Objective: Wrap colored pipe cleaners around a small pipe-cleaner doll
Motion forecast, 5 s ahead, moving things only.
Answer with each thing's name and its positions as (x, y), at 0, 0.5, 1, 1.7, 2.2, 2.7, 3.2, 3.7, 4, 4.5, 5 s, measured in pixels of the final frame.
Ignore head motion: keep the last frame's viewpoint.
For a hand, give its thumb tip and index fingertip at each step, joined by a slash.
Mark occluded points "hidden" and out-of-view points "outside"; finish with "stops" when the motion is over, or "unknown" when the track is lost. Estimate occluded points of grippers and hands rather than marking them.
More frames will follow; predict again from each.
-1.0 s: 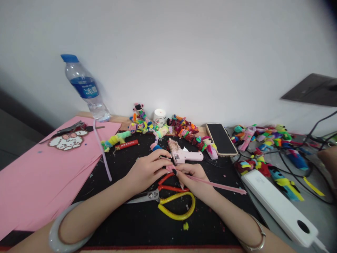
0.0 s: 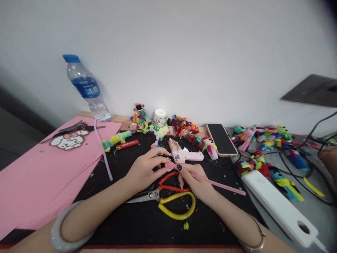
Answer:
long pink pipe cleaner with coiled end: (206, 181) (206, 184) (206, 185) (206, 184) (208, 181) (207, 179) (206, 179) (206, 178) (208, 178) (212, 181) (213, 179)
left hand: (169, 167)/(172, 164) (169, 169)/(172, 166) (170, 171)/(168, 171) (169, 170)/(171, 168) (168, 168)/(172, 161) (168, 167)/(172, 163) (168, 169)/(172, 164) (168, 169)/(172, 166) (168, 166)/(171, 158) (158, 153)/(165, 148) (163, 163)/(169, 160)
right hand: (178, 166)/(184, 187) (177, 168)/(181, 187) (176, 170)/(177, 187) (175, 169)/(171, 178) (176, 165)/(179, 181) (176, 165)/(180, 183) (177, 167)/(171, 168) (175, 168)/(175, 173) (177, 166)/(178, 172) (181, 165)/(180, 170) (182, 163)/(183, 169)

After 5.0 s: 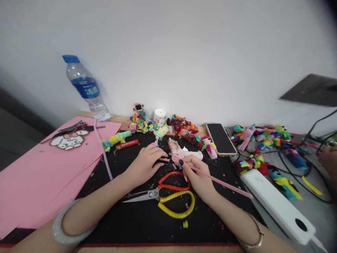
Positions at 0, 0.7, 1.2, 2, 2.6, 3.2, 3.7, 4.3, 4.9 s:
long pink pipe cleaner with coiled end: (212, 178) (208, 173) (207, 170) (210, 170) (208, 172) (209, 166) (208, 165) (207, 166) (207, 168)
small pink and yellow pipe-cleaner doll piece: (164, 160) (166, 165) (166, 165) (165, 153) (168, 162) (168, 159) (169, 160) (168, 164) (168, 165)
left hand: (162, 163)/(168, 160) (167, 166)/(169, 162) (166, 167)/(172, 162) (164, 152)/(164, 149) (168, 159)/(171, 160) (169, 163)/(168, 156) (166, 164)/(167, 158) (167, 167)/(168, 162) (168, 168)/(169, 163)
right hand: (181, 162)/(182, 168) (177, 165)/(180, 173) (178, 164)/(183, 175) (182, 162)/(184, 172) (180, 164)/(182, 174) (184, 160)/(183, 169) (184, 161)/(184, 170) (180, 162)/(182, 172) (180, 163)/(182, 174)

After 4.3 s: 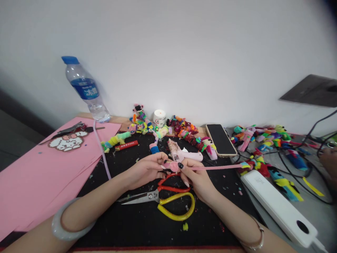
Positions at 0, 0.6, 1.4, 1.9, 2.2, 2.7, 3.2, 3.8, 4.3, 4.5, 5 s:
long pink pipe cleaner with coiled end: (207, 168) (207, 170) (209, 169) (205, 170) (205, 170) (205, 170) (211, 171) (210, 172) (202, 167) (205, 169) (199, 159)
small pink and yellow pipe-cleaner doll piece: (167, 165) (168, 166) (166, 160) (165, 169) (164, 171) (165, 169) (166, 161) (166, 162) (175, 181) (173, 178) (171, 174)
left hand: (167, 169)/(167, 164) (167, 170)/(169, 165) (168, 161)/(166, 157) (170, 174)/(172, 165) (171, 175)/(172, 167) (172, 176)/(172, 167) (167, 166)/(169, 161) (170, 170)/(170, 163) (178, 192)/(181, 180) (175, 187)/(179, 178) (174, 183)/(176, 174)
right hand: (180, 164)/(182, 174) (179, 165)/(181, 175) (182, 161)/(183, 171) (177, 166)/(181, 177) (176, 167)/(181, 178) (175, 167)/(180, 178) (183, 161)/(184, 171) (181, 168)/(184, 177) (173, 176)/(175, 184) (174, 173)/(176, 180) (178, 167)/(183, 181)

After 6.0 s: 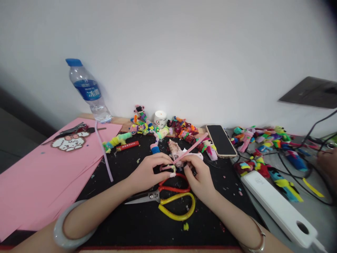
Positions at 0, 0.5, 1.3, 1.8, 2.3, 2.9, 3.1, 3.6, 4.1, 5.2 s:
long pink pipe cleaner with coiled end: (191, 149) (178, 137) (167, 140) (164, 135) (164, 136) stops
small pink and yellow pipe-cleaner doll piece: (171, 167) (165, 154) (163, 151) stops
pale pink hot glue gun: (181, 154) (180, 156) (187, 158) stops
left hand: (173, 175)/(175, 168) (167, 158)/(168, 158) (164, 157)/(164, 151) (161, 155)/(162, 148) (162, 156)/(163, 148) (160, 155)/(162, 147) (160, 156)/(163, 148) stops
right hand: (187, 165)/(179, 162) (188, 164)/(183, 151) (185, 161)/(184, 156) (182, 162)/(184, 162) (182, 163)/(185, 164) stops

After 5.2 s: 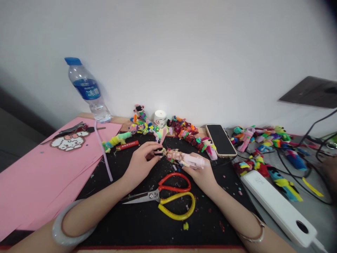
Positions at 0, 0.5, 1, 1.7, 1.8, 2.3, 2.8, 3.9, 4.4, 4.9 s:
long pink pipe cleaner with coiled end: (163, 137) (165, 140) (163, 139) (161, 135) (161, 135) (161, 135) (160, 135) (159, 133) (158, 130) (157, 131)
right hand: (181, 164)/(185, 166) (183, 163)/(186, 164) (183, 162)/(185, 161) (182, 163)/(185, 165) (182, 164)/(186, 165) (181, 163)/(185, 164) (181, 164)/(185, 166) (183, 163)/(183, 161) (184, 160)/(183, 158) (183, 163)/(181, 158)

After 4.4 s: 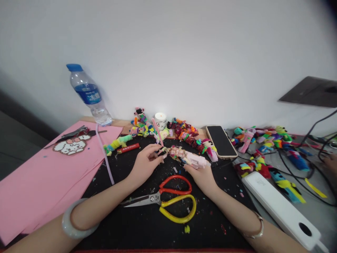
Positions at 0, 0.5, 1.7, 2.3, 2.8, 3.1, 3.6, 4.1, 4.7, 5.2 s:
long pink pipe cleaner with coiled end: (158, 134) (158, 135) (155, 135) (158, 137) (155, 136) (155, 135) (153, 133) stops
pale pink hot glue gun: (187, 157) (188, 160) (186, 161) (186, 161) (186, 164) (187, 160) (187, 160) (188, 161) (187, 153) (182, 158)
left hand: (165, 155)/(165, 150) (164, 160)/(165, 153) (163, 161)/(165, 154) (163, 162)/(165, 155) (163, 161)/(164, 155) (164, 161)/(165, 154) (164, 159)/(164, 153) (163, 159)/(165, 154) (163, 157)/(162, 149) (165, 160)/(165, 153)
right hand: (185, 164)/(184, 161) (184, 166)/(182, 161) (182, 168)/(181, 164) (183, 167)/(181, 163) (180, 170)/(181, 167) (183, 167)/(181, 161) (183, 166)/(181, 161) (183, 167)/(182, 164) (191, 166)/(190, 152) (190, 166)/(186, 153)

